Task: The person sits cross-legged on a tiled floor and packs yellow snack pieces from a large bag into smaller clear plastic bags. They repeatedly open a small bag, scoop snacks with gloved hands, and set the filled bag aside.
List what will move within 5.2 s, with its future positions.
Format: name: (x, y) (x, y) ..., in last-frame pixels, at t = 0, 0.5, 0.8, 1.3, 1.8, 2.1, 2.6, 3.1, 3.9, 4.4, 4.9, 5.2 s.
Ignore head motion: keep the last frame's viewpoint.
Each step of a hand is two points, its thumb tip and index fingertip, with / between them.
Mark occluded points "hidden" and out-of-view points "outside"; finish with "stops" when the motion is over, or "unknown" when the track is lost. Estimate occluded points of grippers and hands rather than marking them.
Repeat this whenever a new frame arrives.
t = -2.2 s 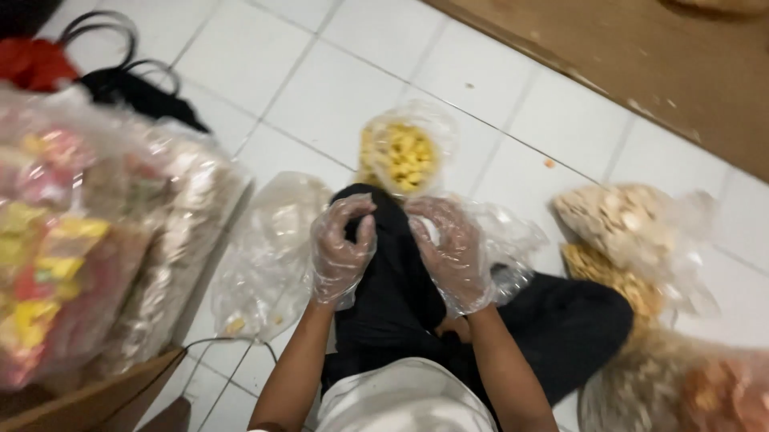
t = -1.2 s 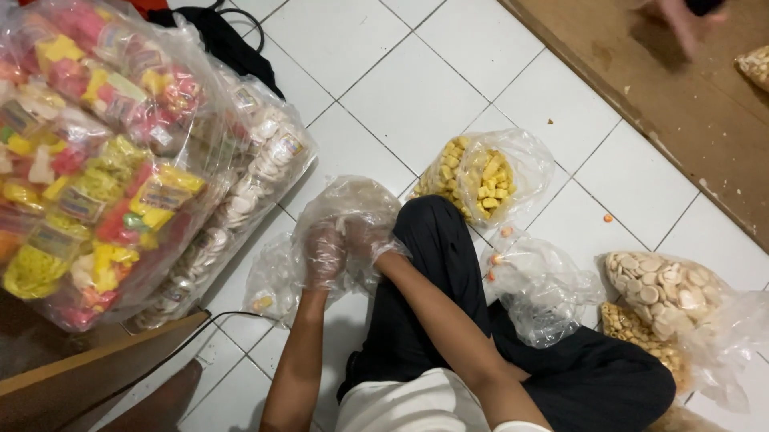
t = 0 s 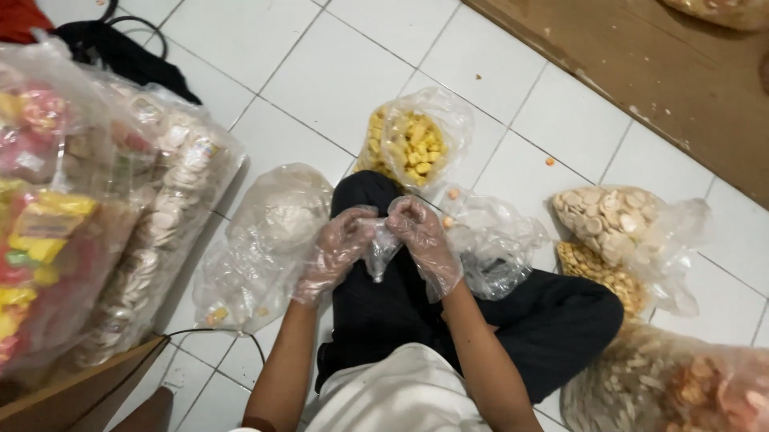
small clear plastic bag: (380, 244) (474, 264) (482, 282) (468, 280) (460, 295) (460, 285) (462, 294) (473, 293) (458, 301) (450, 289) (445, 288) (437, 284)
left hand: (378, 230)/(374, 210) (451, 245)/(445, 248) (464, 260)/(454, 262) (456, 255)/(446, 261) (471, 297)/(462, 264) (443, 284)/(442, 268) (458, 308)/(459, 303) (437, 259)/(430, 260) (436, 273)/(426, 269) (428, 268)/(421, 269) (437, 334)/(455, 260) (433, 264)/(432, 254)
right hand: (388, 210)/(394, 211) (505, 248)/(510, 238) (515, 274)/(532, 255) (509, 295)/(529, 289) (467, 302)/(471, 297) (476, 295)/(475, 300) (452, 279)/(468, 268) (464, 317)/(476, 297) (455, 318)/(457, 301) (444, 285)/(448, 276) (430, 286)/(443, 270) (433, 295)/(453, 284)

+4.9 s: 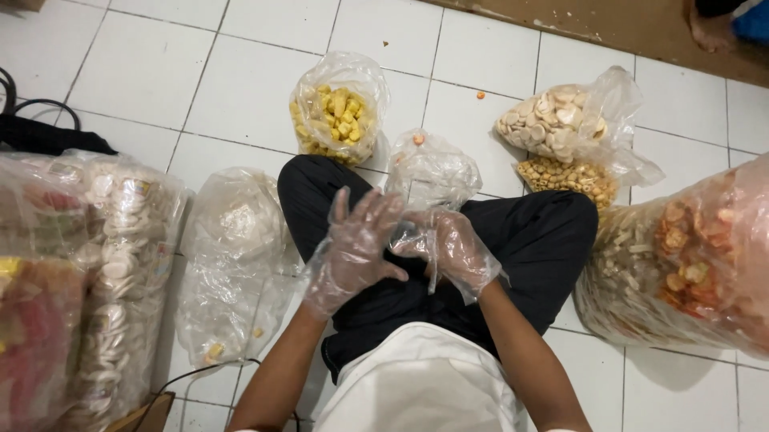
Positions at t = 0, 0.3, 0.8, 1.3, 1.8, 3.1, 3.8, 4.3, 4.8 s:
large clear bag of yellow snacks: (338, 112) (338, 112) (338, 112) (338, 112) (367, 130) (360, 125) stops
small clear plastic bag: (415, 238) (398, 228) (313, 187) (318, 188) (318, 190) (423, 192) (248, 268) (202, 366) (226, 335)
crumpled clear bag with orange crumbs: (433, 173) (433, 173) (433, 173) (433, 173) (433, 173) (456, 186) (307, 270) (261, 322) (271, 350)
left hand: (415, 275)/(404, 199) (388, 212)/(383, 203) (351, 188)/(325, 172) (362, 186)/(343, 175) (360, 185)/(344, 174) (454, 195)/(439, 174) (265, 281)/(257, 219) (240, 352)/(224, 343) (240, 335)/(241, 320)
right hand: (399, 240)/(407, 222) (395, 238)/(412, 223) (357, 126)/(353, 117) (346, 150)/(342, 130) (378, 153)/(378, 130) (461, 176)/(470, 169) (303, 221)/(318, 224) (290, 314)/(296, 316) (305, 334)/(269, 310)

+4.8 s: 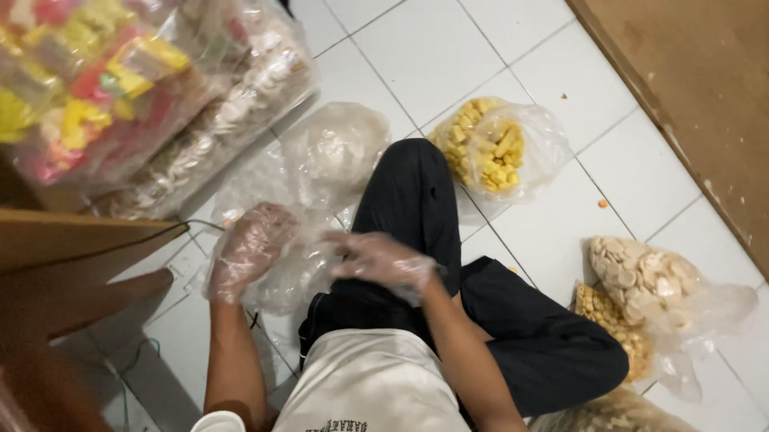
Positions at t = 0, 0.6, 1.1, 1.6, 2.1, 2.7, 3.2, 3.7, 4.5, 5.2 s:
large clear bag of yellow snacks: (495, 146) (495, 146) (495, 146) (495, 146) (495, 146) (534, 189) (557, 277) (573, 279) stops
small clear plastic bag: (269, 226) (524, 244) (547, 277) (520, 270) (495, 197) (512, 214) (551, 243) (517, 232) (510, 252) (512, 264)
crumpled clear bag with orange crumbs: (294, 266) (314, 250) stops
left hand: (279, 234)/(288, 223) (514, 258)/(520, 232) (525, 285)/(533, 262) (521, 284)/(549, 269) (510, 231)/(503, 203) (525, 249)/(528, 218) (558, 285)/(562, 252) (524, 268)/(526, 239) (500, 274)/(510, 243) (510, 277)/(509, 264)
right hand: (331, 279)/(318, 237) (530, 267)/(553, 247) (562, 294)/(564, 300) (521, 297)/(526, 299) (511, 217)/(517, 185) (540, 248)/(545, 242) (503, 313)/(520, 309) (545, 278)/(555, 275) (504, 274)/(515, 280) (499, 283)/(517, 282)

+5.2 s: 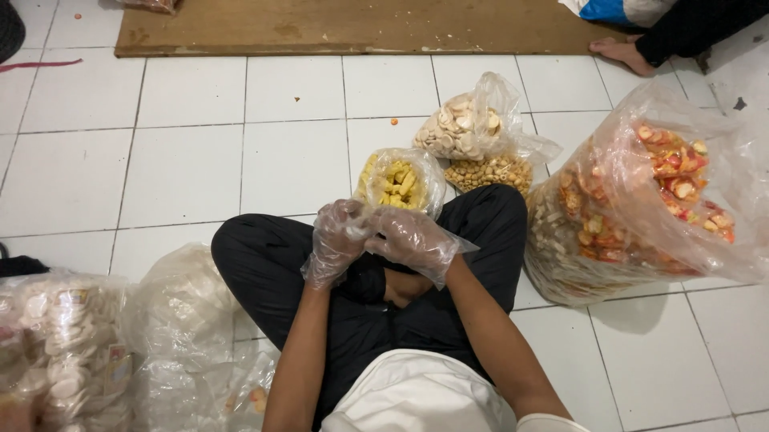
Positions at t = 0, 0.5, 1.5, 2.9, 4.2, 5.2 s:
small clear plastic bag: (359, 220) (357, 224) (341, 222) (337, 209) stops
left hand: (370, 227)/(360, 222) (365, 224)/(353, 213) (345, 213)/(341, 206) (351, 212)/(345, 214) (356, 214)/(345, 207) (351, 211)/(347, 215)
right hand: (366, 238)/(376, 224) (377, 240)/(387, 228) (345, 222)/(343, 220) (380, 201)/(384, 197) (381, 188)/(388, 183) (345, 211)/(342, 193)

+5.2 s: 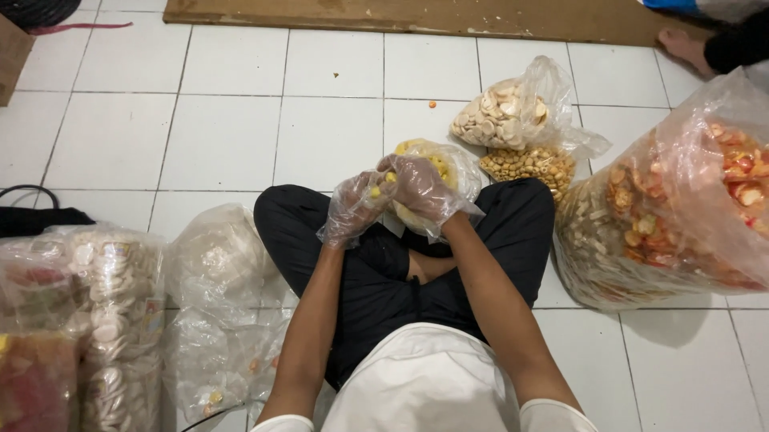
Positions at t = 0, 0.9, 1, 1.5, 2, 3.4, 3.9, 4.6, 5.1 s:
yellow snack pieces: (383, 184) (373, 196) (372, 196) (370, 196) hidden hidden hidden hidden hidden
yellow snack pieces: hidden hidden hidden hidden (407, 190) (370, 191) stops
left hand: (386, 191)/(381, 195) (391, 195)/(380, 186) (390, 194)/(379, 185) (390, 195)/(380, 184) (396, 195)/(385, 187) (390, 195)/(382, 184) (382, 196)/(377, 186) (385, 192)/(370, 179) (395, 191)/(376, 176)
right hand: (380, 190)/(377, 172) (397, 214)/(410, 204) (399, 214)/(411, 204) (414, 208)/(421, 193) (410, 186)/(396, 189) (375, 199)/(383, 193) (402, 185)/(391, 193) (409, 183)/(417, 193) (397, 191)/(402, 186)

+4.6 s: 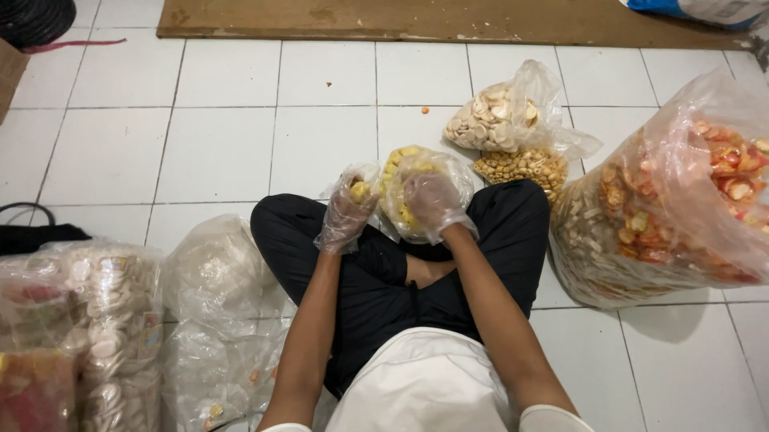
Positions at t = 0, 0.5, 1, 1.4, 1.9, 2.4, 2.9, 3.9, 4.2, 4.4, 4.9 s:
yellow snack pieces: hidden hidden hidden hidden hidden (418, 205) (403, 179) (388, 178) (386, 181) (380, 184) (371, 184)
right hand: (403, 188)/(411, 197) (392, 196)/(397, 191) (398, 216)/(401, 209) (412, 225)/(413, 218) (402, 232)/(404, 218) (411, 213)/(411, 197) (401, 183)/(396, 168) (393, 186)/(390, 170) (395, 181)/(392, 169) (389, 184)/(383, 169) (374, 182)/(378, 174)

